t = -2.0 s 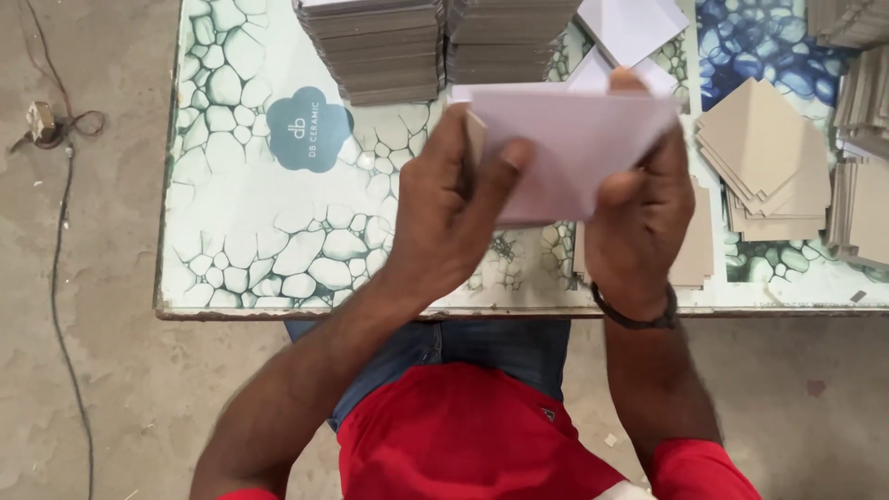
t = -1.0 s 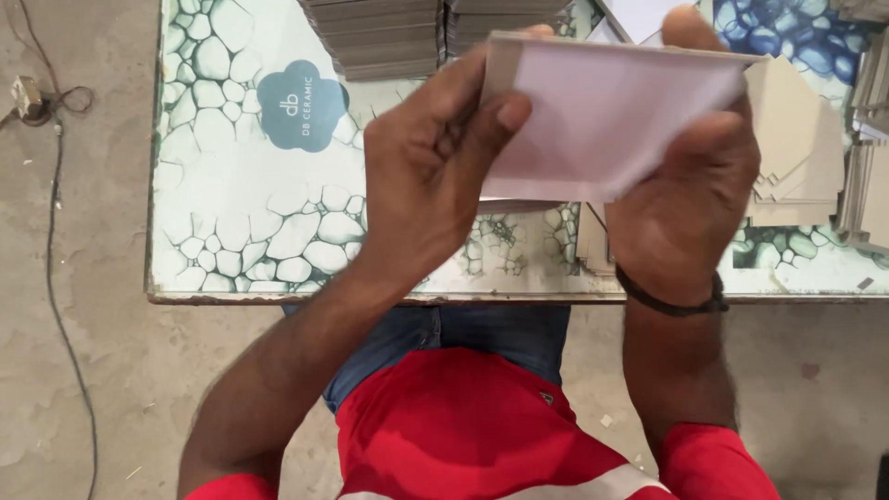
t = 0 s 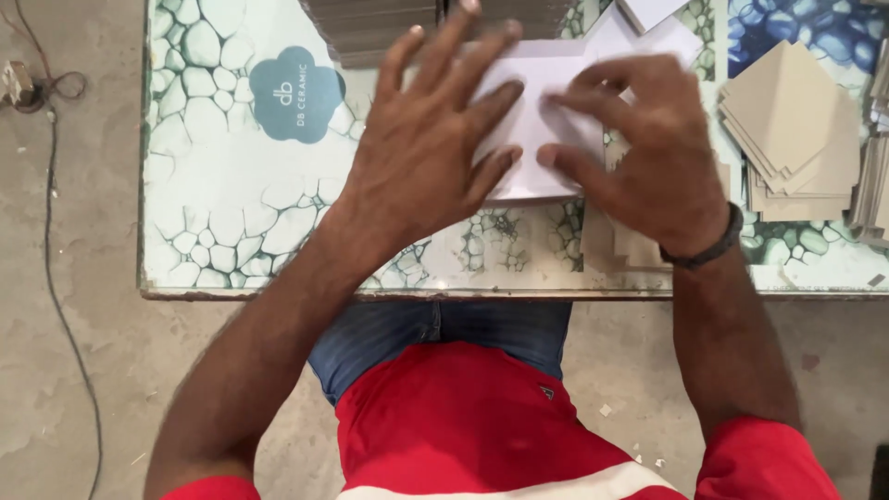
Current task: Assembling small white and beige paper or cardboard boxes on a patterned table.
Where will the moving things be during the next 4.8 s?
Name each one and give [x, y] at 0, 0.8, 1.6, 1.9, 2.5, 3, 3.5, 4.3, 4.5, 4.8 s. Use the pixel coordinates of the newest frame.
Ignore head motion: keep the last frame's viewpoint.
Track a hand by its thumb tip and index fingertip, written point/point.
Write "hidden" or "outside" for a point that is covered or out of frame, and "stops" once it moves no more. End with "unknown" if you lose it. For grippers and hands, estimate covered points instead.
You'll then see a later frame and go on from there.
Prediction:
white and beige cardboard box blank: hidden [669, 199] [656, 219] [633, 181] [594, 110] [602, 152] [605, 80] [535, 119] [527, 112] [527, 112]
left hand: [515, 148]/[512, 82] [521, 182]/[518, 108] [607, 233]/[607, 196] [559, 193]/[551, 111] [453, 134]/[506, 107] [520, 152]/[505, 62] [534, 89]/[520, 11] [519, 146]/[507, 99] [504, 144]/[488, 102] [499, 139]/[488, 107]
right hand: [559, 130]/[571, 78] [637, 278]/[636, 140] [750, 230]/[699, 214] [780, 230]/[738, 83] [694, 147]/[703, 101] [630, 148]/[690, 67] [680, 83]/[711, 5] [568, 145]/[581, 115] [665, 150]/[682, 81] [637, 284]/[629, 145]

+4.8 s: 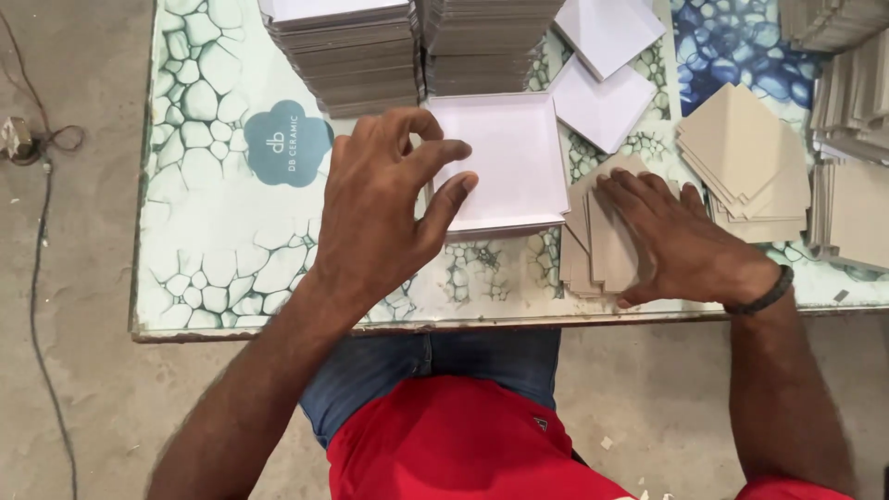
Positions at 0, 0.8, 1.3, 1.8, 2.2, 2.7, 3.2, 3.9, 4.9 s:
white and beige cardboard box blank: [639, 233] [646, 235] [645, 250] [607, 228] [540, 190] [552, 151] [533, 198] [526, 150] [488, 158]
left hand: [473, 185]/[462, 156] [463, 184]/[462, 165] [462, 186]/[463, 170] [501, 267]/[518, 255] [476, 182]/[490, 152] [469, 164]/[502, 116] [501, 187]/[517, 149] [481, 154]/[486, 121] [475, 188]/[461, 149]
right hand: [618, 312]/[601, 181] [625, 291]/[611, 169] [634, 302]/[614, 203] unknown

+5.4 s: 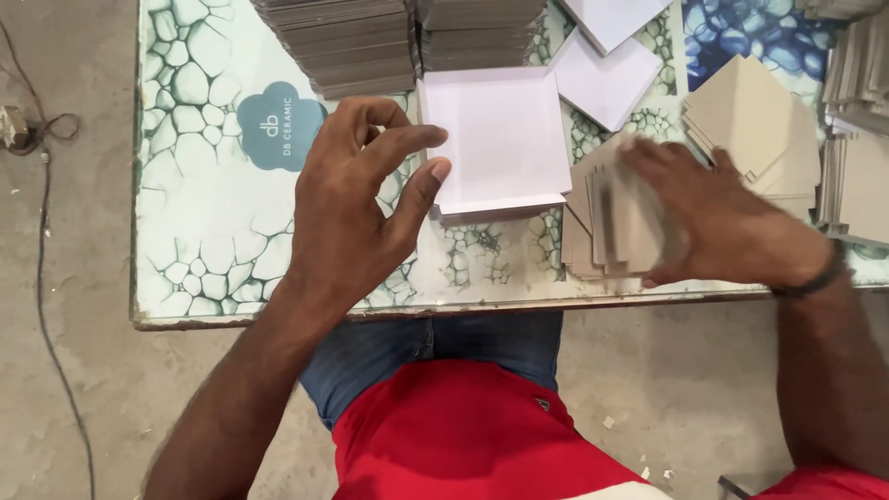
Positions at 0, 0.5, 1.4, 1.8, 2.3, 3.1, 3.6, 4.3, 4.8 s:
white and beige cardboard box blank: [653, 208] [667, 277] [547, 134] [541, 171] [538, 153] [502, 139] [496, 141] [499, 135] [499, 135]
white and beige cardboard box blank: hidden hidden hidden hidden hidden hidden hidden [701, 167] [623, 158]
left hand: [444, 169]/[437, 138] [645, 248]/[662, 227] [453, 147]/[494, 119] [505, 187]/[519, 165] [475, 155]/[488, 87] [457, 131]/[437, 57] [485, 180]/[476, 122] [520, 218]/[519, 134] [551, 190]/[567, 131]
right hand: [642, 284]/[629, 152] [737, 301]/[713, 162] [626, 151]/[642, 90] [596, 160]/[600, 120] [614, 158]/[602, 98] [551, 140]/[567, 98] [555, 164]/[562, 121] [682, 272]/[697, 109] [687, 201]/[659, 157]

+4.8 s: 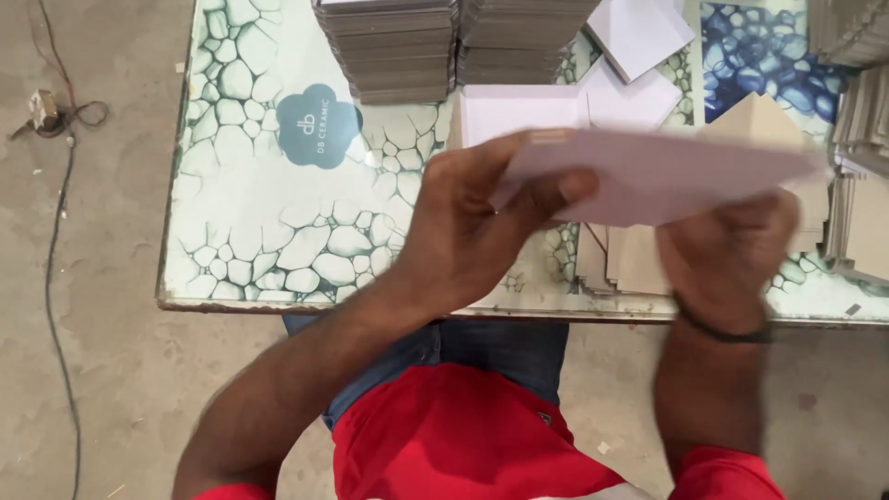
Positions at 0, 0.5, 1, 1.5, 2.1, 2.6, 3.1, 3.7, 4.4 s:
white and beige cardboard box blank: [653, 176] [594, 145] [554, 118] [585, 164] [592, 151] [562, 133] [537, 151] [530, 131] [530, 131]
left hand: [584, 202]/[600, 150] [488, 157]/[533, 115] [474, 138]/[503, 136] [530, 152]/[530, 87] [507, 152]/[519, 103] [496, 118]/[486, 46] [493, 148]/[481, 88] [486, 157]/[476, 124] [481, 160]/[479, 133]
right hand: [704, 224]/[678, 182] [709, 181]/[657, 108] [629, 149]/[619, 126] [614, 174]/[638, 115] [692, 156]/[641, 86] [605, 122]/[642, 59] [569, 148]/[592, 106] [631, 303]/[628, 177] [631, 290]/[619, 168]

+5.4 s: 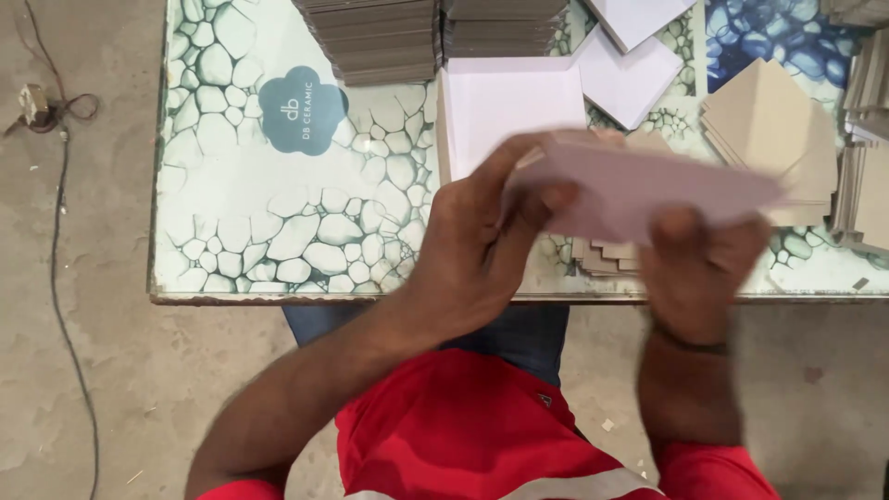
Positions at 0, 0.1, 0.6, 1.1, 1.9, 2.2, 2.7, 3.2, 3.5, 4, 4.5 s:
white and beige cardboard box blank: [642, 187] [610, 162] [606, 157] [560, 201] [590, 169] [581, 75] [524, 125] [520, 117] stops
white and beige cardboard box blank: hidden hidden hidden hidden hidden hidden hidden [650, 195] [650, 195] [657, 190] [613, 388]
left hand: [578, 194]/[581, 124] [541, 175]/[535, 108] [509, 168]/[524, 129] [538, 205]/[565, 139] [486, 174]/[526, 145] [506, 80]/[498, 23] [478, 116]/[449, 27] [494, 140]/[474, 93] [467, 135]/[453, 103] [460, 130]/[454, 106] [620, 305]/[678, 284]
right hand: [732, 309]/[655, 185] [651, 231]/[667, 128] [702, 172]/[671, 87] [646, 165]/[658, 139] [659, 200]/[647, 121] [661, 80]/[699, 2] [576, 104]/[600, 47] [664, 130]/[673, 75] [628, 277]/[622, 146] [646, 263]/[651, 129] [682, 441]/[621, 282]

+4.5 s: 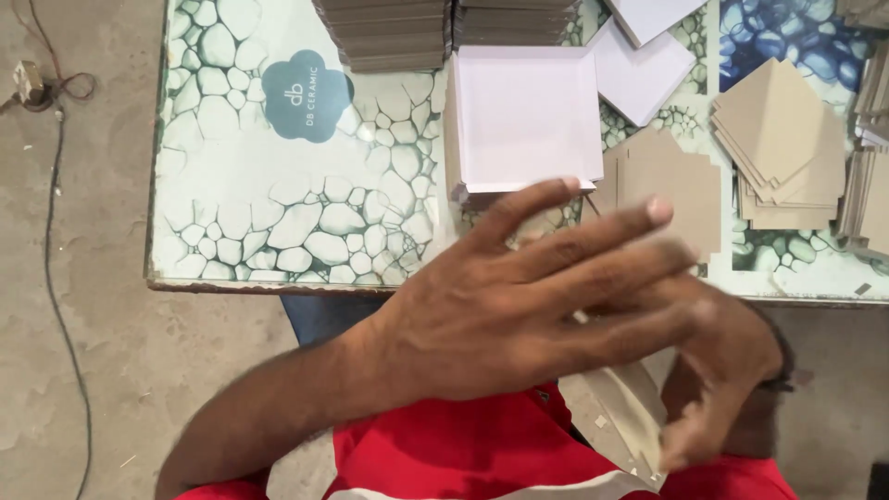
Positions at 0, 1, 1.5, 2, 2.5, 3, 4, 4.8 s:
white and beige cardboard box blank: [618, 403] [596, 142] [606, 134] [587, 138] [567, 83] [536, 124] [528, 122] [528, 122]
left hand: [623, 316]/[685, 298] [512, 163]/[540, 115] [533, 135]/[513, 67] [483, 126]/[504, 96] [508, 68]/[484, 11] [495, 111]/[483, 51] [487, 152]/[485, 123] [511, 196]/[519, 168]
right hand: [681, 454]/[625, 293] [656, 175]/[690, 107] [628, 150]/[664, 96] [727, 171]/[709, 58] [636, 74]/[677, 5] [590, 126]/[612, 64] [652, 277]/[623, 159] [669, 271]/[636, 171]

